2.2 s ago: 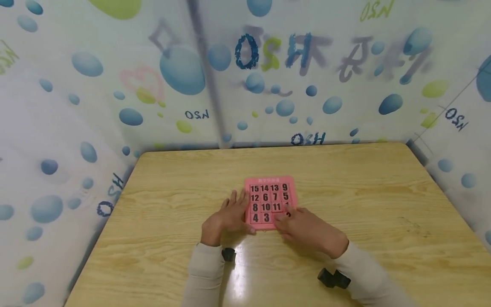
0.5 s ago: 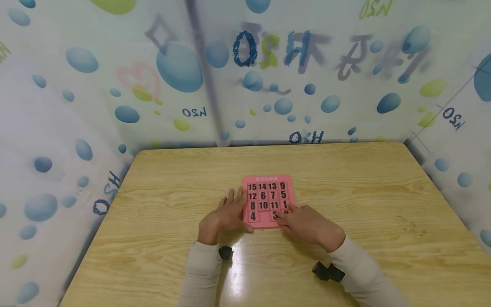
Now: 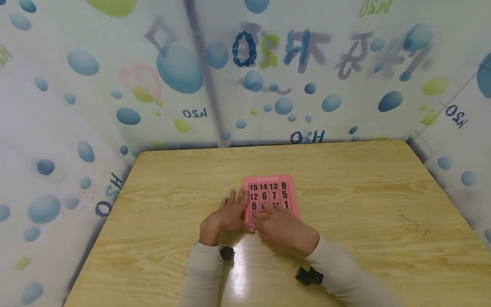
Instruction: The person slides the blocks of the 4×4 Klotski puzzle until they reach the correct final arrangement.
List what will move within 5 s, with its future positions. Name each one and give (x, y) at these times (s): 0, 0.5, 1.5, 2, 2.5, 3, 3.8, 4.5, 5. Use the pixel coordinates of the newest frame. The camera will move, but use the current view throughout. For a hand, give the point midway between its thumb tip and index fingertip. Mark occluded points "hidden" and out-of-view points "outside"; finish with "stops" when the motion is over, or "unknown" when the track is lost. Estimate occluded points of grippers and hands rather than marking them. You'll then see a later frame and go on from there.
pink number 8 tile: (254, 206) (254, 206) (253, 206) (253, 210) (254, 217) stops
pink number 12 tile: (254, 197) (254, 197) (254, 197) (254, 197) (254, 197) (253, 197) (254, 201) (254, 208) (253, 207)
right hand: (252, 227) (252, 229) (253, 218) (248, 220) (249, 225) (246, 215) (247, 213) (248, 218) (247, 200)

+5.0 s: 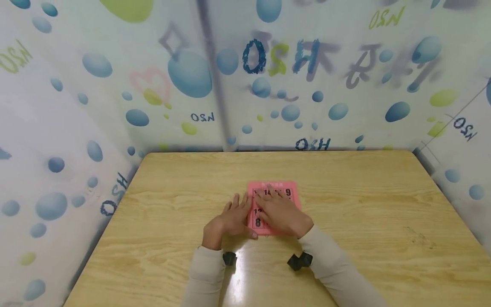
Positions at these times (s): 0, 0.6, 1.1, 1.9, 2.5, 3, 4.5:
pink number 15 tile: (258, 193) (257, 197) (258, 202) stops
pink number 14 tile: (268, 193) (268, 193) (268, 193) (268, 193) (265, 193) (260, 193) (258, 193)
right hand: (252, 205) (252, 206) (253, 210) (261, 201) (259, 205) (255, 204) (271, 200)

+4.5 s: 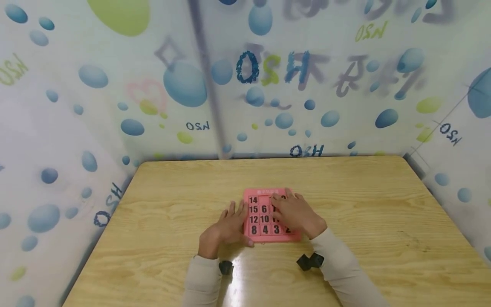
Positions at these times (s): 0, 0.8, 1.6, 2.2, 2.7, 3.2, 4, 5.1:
pink number 13 tile: (274, 200) (268, 200) (263, 199) stops
pink number 9 tile: (284, 199) (284, 199) (284, 199) (284, 198) (282, 198) (274, 198) stops
right hand: (267, 207) (261, 209) (255, 211) (274, 205) (275, 207) (267, 208) (278, 217) (279, 216)

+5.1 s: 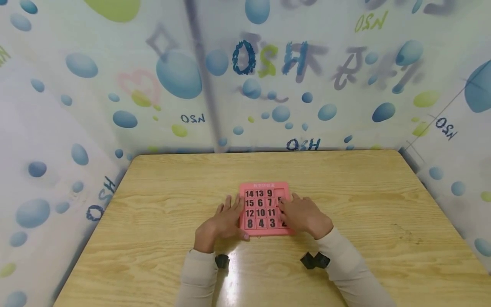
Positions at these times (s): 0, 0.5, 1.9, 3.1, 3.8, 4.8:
pink number 2 tile: (284, 223) (284, 223) (284, 223) (284, 222) (284, 220) (282, 211)
right hand: (275, 210) (274, 205) (277, 218) (283, 232) (280, 234) (279, 223)

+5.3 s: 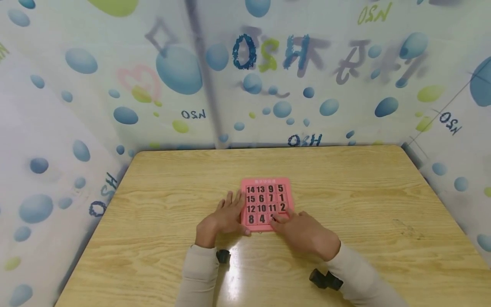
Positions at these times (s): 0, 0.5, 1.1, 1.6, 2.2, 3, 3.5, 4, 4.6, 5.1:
pink number 3 tile: (273, 218) (277, 218) (284, 218) stops
pink number 4 tile: (262, 219) (262, 219) (262, 219) (262, 219) (265, 219) (273, 219) (274, 219) hidden hidden hidden
pink number 8 tile: (251, 219) (251, 219) (251, 219) (251, 219) (251, 219) (251, 219) (251, 219) (251, 221) (256, 220) (262, 220)
right hand: (275, 229) (276, 231) (280, 231) (271, 229) (264, 231) (270, 231) (262, 231) (247, 234) (250, 233) (255, 230)

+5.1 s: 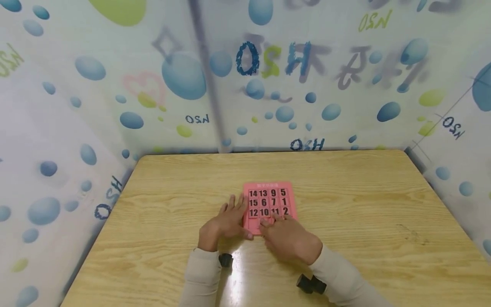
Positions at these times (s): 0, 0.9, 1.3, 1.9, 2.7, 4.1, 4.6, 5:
pink number 10 tile: (264, 212) (264, 212) (264, 212) (264, 212) (264, 212) (254, 212) (264, 212) hidden
right hand: (257, 233) (252, 226) (250, 230) (249, 236) (257, 221) (251, 221) (260, 219) (255, 214)

